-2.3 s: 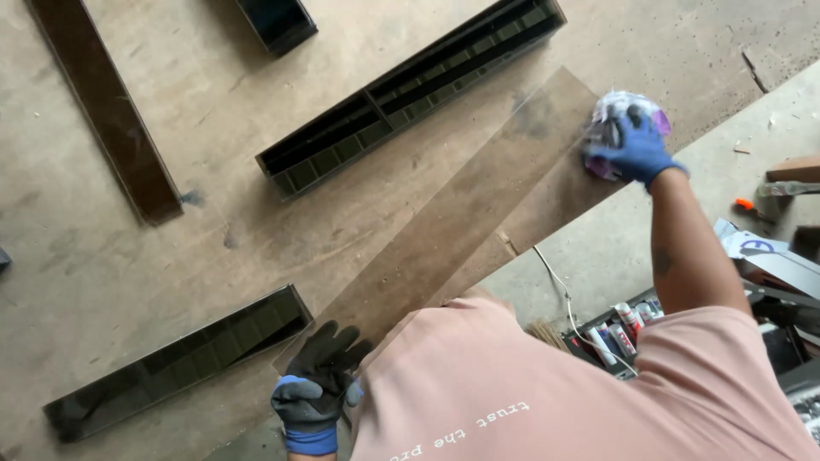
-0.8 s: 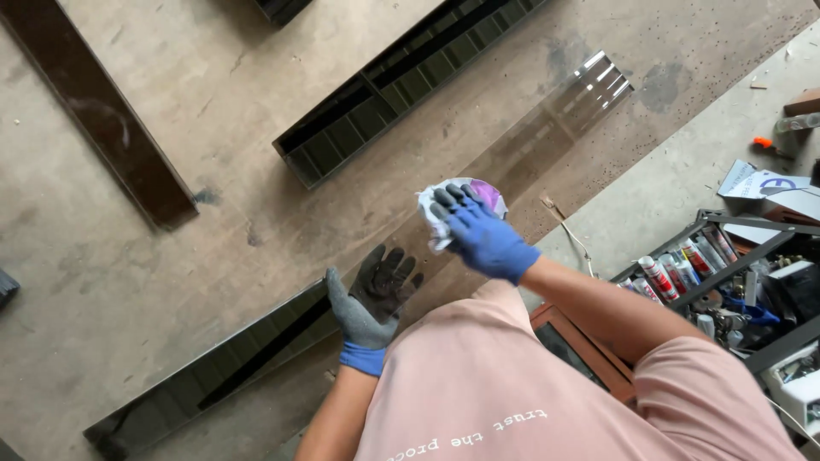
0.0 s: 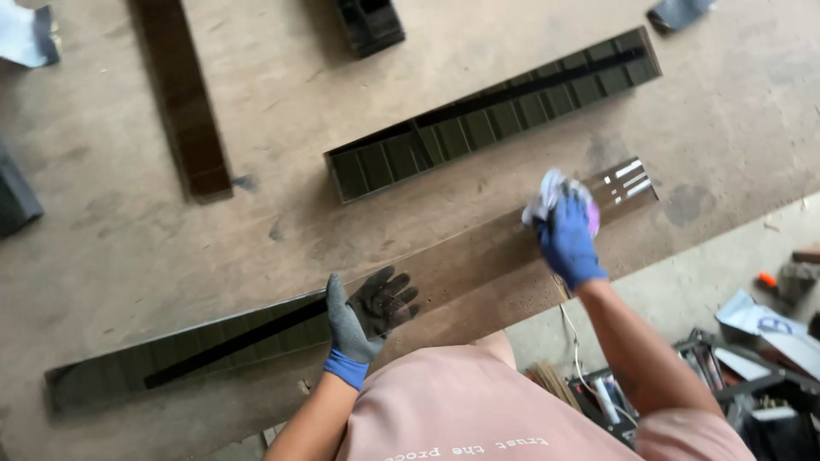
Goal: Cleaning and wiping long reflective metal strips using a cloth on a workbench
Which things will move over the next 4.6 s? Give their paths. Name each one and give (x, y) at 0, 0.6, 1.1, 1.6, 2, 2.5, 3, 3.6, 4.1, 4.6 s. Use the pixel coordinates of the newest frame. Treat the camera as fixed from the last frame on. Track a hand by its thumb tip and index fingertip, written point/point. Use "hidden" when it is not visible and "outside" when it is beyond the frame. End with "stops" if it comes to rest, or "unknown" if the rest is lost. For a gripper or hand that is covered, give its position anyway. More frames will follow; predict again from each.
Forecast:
white and purple cloth: (560, 202) (632, 173) (602, 170) (622, 176) (402, 274) (360, 331) (426, 287) (458, 257) (469, 264) (480, 253)
long tinted reflective strip: (497, 248) (496, 247) (500, 242) (490, 246) (489, 246) (448, 289) (461, 275) (472, 263) (486, 258) (521, 244)
left hand: (376, 298)/(395, 264) (332, 282)/(388, 272) (335, 277)/(387, 270) (333, 279)/(378, 270) (305, 285)/(374, 264) (296, 314)/(356, 292) (304, 305)/(376, 278) (294, 297)/(362, 277) (322, 299)/(369, 280) (392, 324)/(391, 295)
right hand: (558, 194)/(566, 179) (609, 181)/(617, 169) (586, 185)/(590, 169) (599, 200)/(627, 184) (386, 310)/(381, 286) (354, 370)/(335, 330) (396, 327)/(392, 302) (433, 285)/(439, 253) (462, 290)/(444, 263) (504, 267)/(482, 244)

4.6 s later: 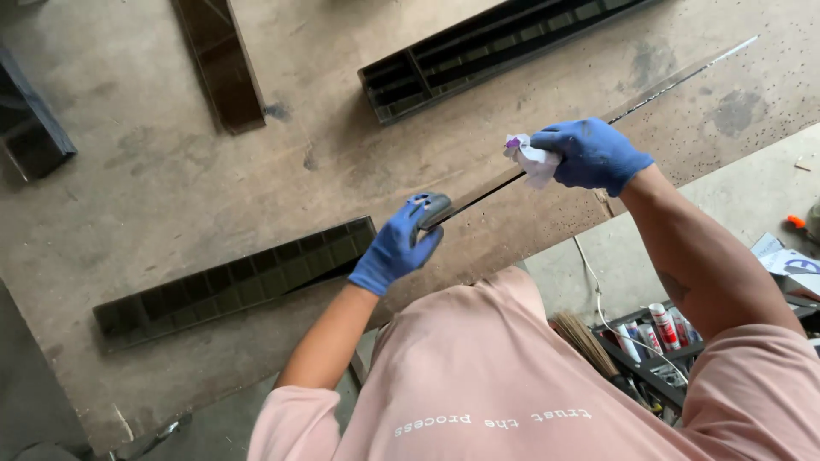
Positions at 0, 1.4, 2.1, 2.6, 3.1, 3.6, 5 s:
white and purple cloth: (532, 158) (735, 3) (643, 55) (695, 15) (636, 65) (490, 161) (549, 134)
long tinted reflective strip: (583, 134) (574, 129) (561, 139) (557, 122) (554, 136) (561, 129) (549, 134)
left hand: (447, 227)/(446, 196) (455, 218)/(454, 214) (445, 231)/(443, 210) (407, 195)/(439, 199) (406, 201)/(435, 204) (388, 200)/(422, 194) (401, 187)/(424, 190)
right hand: (557, 171)/(535, 148) (704, 31)/(712, 14) (596, 86)/(598, 78) (634, 53)/(662, 19) (594, 89)/(633, 55) (467, 203)/(461, 176) (526, 162)/(518, 141)

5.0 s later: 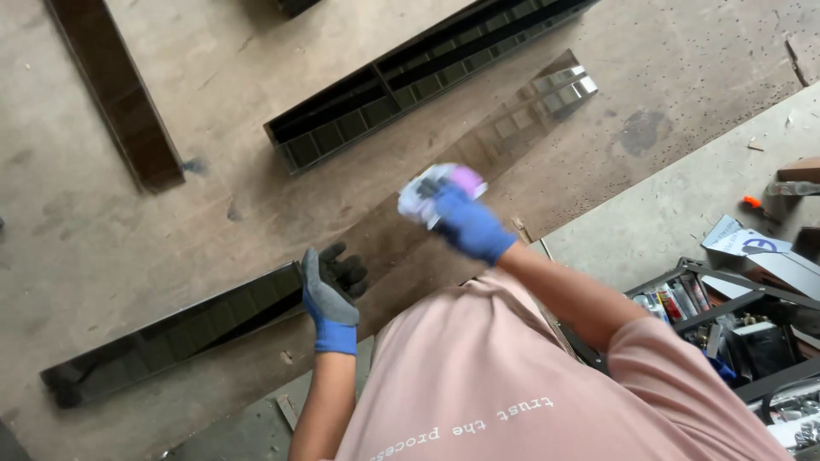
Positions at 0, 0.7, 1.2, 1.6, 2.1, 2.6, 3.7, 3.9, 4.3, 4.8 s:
white and purple cloth: (439, 192) (638, 74) stops
long tinted reflective strip: (455, 179) (447, 189) (439, 79) (433, 52) (434, 59) (439, 63) (434, 72) (437, 67) (436, 69) (422, 72)
left hand: (312, 248)/(341, 243) (308, 266)/(341, 260) (249, 154)/(270, 150) (275, 72)/(277, 99) (271, 76)/(252, 82) (375, 134)/(371, 74) (272, 110)/(254, 124) (274, 107)/(261, 117) (279, 114)/(271, 115) (263, 127)/(249, 121)
right hand: (431, 212)/(422, 192) (563, 71)/(580, 65) outside outside outside (520, 54)/outside outside outside (559, 35)/outside (560, 35)/outside

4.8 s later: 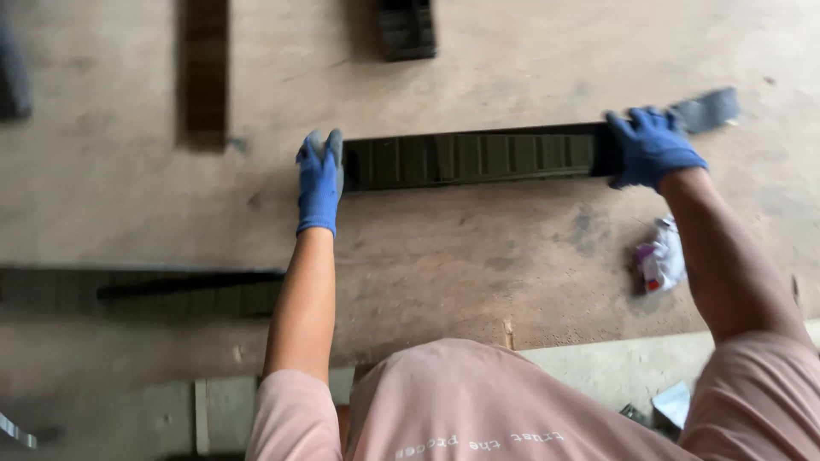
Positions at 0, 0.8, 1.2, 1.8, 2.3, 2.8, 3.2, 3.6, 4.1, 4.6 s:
white and purple cloth: (660, 256) (660, 256) (660, 256) (660, 256) (660, 256) (682, 242) (570, 265) (332, 304) (281, 321) (275, 300)
long tinted reflective strip: (141, 295) (125, 303) (97, 315) (106, 370) (371, 341) (457, 305) (444, 307) (422, 304) (367, 308) (358, 302)
left hand: (324, 145)/(314, 134) (37, 278)/(29, 282) outside outside (231, 378)/(270, 345) (306, 358)/(335, 321) (279, 307)/(321, 288) (261, 284)/(311, 275) (241, 266)/(308, 262) (236, 272)/(296, 263)
right hand: (612, 189)/(605, 112) (261, 328)/(222, 279) (261, 334)/(230, 278) (344, 355)/(308, 299) (544, 322)/(519, 270) (648, 248)/(679, 229) (564, 254)/(588, 231) (318, 335)/(315, 298) (268, 364)/(259, 328) (263, 349)/(255, 310)

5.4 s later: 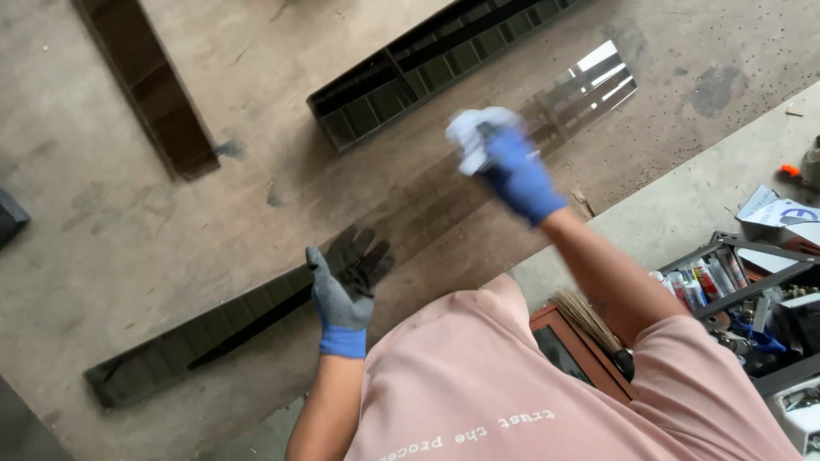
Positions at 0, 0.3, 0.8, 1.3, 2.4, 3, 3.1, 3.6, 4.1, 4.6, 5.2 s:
white and purple cloth: (484, 137) (533, 104) (532, 114) (594, 65) (408, 185) (419, 240) (421, 245) (423, 251) (375, 305) (568, 90) (692, 6)
long tinted reflective strip: (484, 173) (480, 169) (477, 176) (471, 168) (476, 163) (468, 185) (475, 184) (493, 185) (503, 172) (516, 156) (473, 176)
left hand: (316, 246)/(356, 231) (309, 248)/(348, 228) (307, 244)/(345, 226) (301, 241)/(339, 223) (287, 243)/(341, 219) (310, 260)/(345, 223) (308, 261)/(349, 226) (404, 301)/(392, 261) (407, 272)/(407, 268) (398, 274)/(397, 247) (363, 302)/(369, 305)
right hand: (477, 164)/(477, 136) (511, 136)/(520, 99) (525, 128)/(525, 92) (557, 84)/(567, 59) (392, 219)/(390, 182) (438, 249)/(404, 222) (434, 245)/(408, 226) (456, 236)/(424, 219) (397, 309)/(377, 271) (563, 105)/(565, 77) (662, 11)/outside

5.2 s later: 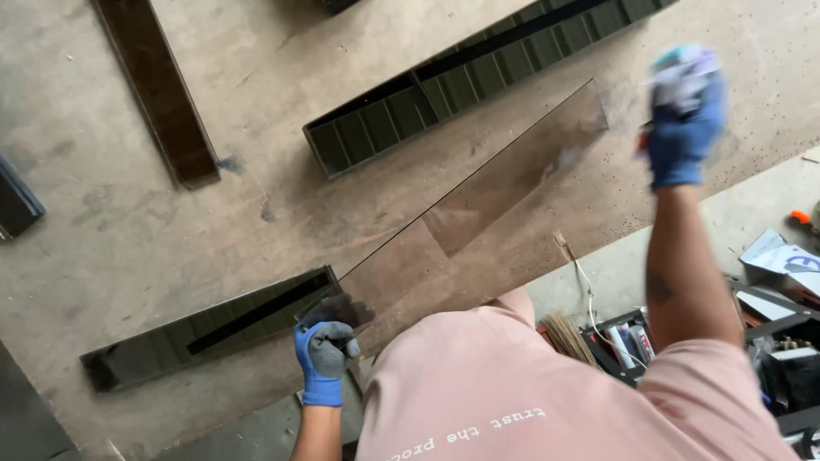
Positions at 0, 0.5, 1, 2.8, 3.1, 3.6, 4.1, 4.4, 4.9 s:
white and purple cloth: (682, 83) (570, 108) (568, 119) (665, 125) stops
long tinted reflective strip: (461, 215) (462, 221) (457, 223) (528, 248) (576, 210) (547, 93) (489, 63) stops
left hand: (343, 328)/(348, 330) (355, 336)/(359, 333) (352, 325)/(356, 319) (392, 403)/(405, 360) outside/(500, 423) (292, 206)/(317, 176) (292, 142)/(300, 139) (292, 132)/(300, 132) (300, 126)/(310, 129)
right hand: (657, 80)/(671, 71) (537, 133)/(553, 106) (533, 136)/(562, 109) (679, 142)/(608, 170) (606, 199)/(611, 174) (628, 42)/(614, 23) (552, 23)/(538, 19) (550, 15)/(537, 15) (544, 108)/(532, 150)

